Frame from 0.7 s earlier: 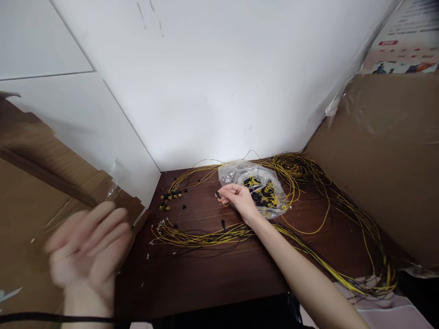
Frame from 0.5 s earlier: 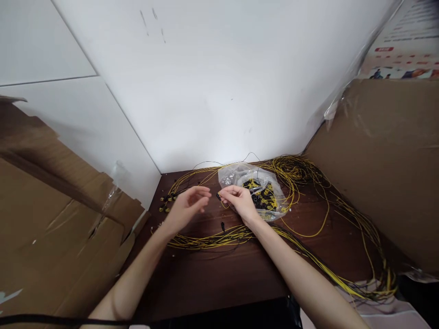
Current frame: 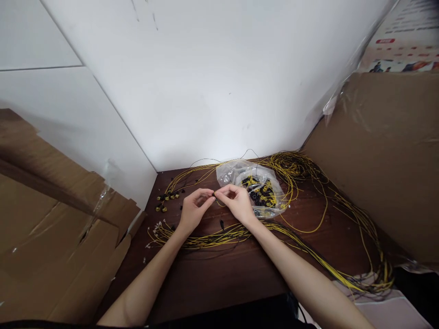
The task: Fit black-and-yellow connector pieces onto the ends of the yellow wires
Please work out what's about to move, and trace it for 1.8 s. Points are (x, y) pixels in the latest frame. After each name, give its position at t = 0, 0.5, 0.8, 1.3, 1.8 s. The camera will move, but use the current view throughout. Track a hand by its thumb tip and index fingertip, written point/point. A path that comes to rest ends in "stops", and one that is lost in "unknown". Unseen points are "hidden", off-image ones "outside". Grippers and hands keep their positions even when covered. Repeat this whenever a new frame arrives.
yellow wire with black-and-yellow connector: (214, 194) (212, 194) (212, 195) (214, 196) (204, 188)
left hand: (215, 199)/(214, 195) (213, 199)/(214, 194) (213, 199)/(214, 195) (213, 198)/(215, 195) (203, 190)/(203, 188)
right hand: (216, 193)/(216, 195) (217, 196)/(214, 195) (214, 200)/(212, 196) (214, 199)/(214, 203) (293, 162)/(287, 180)

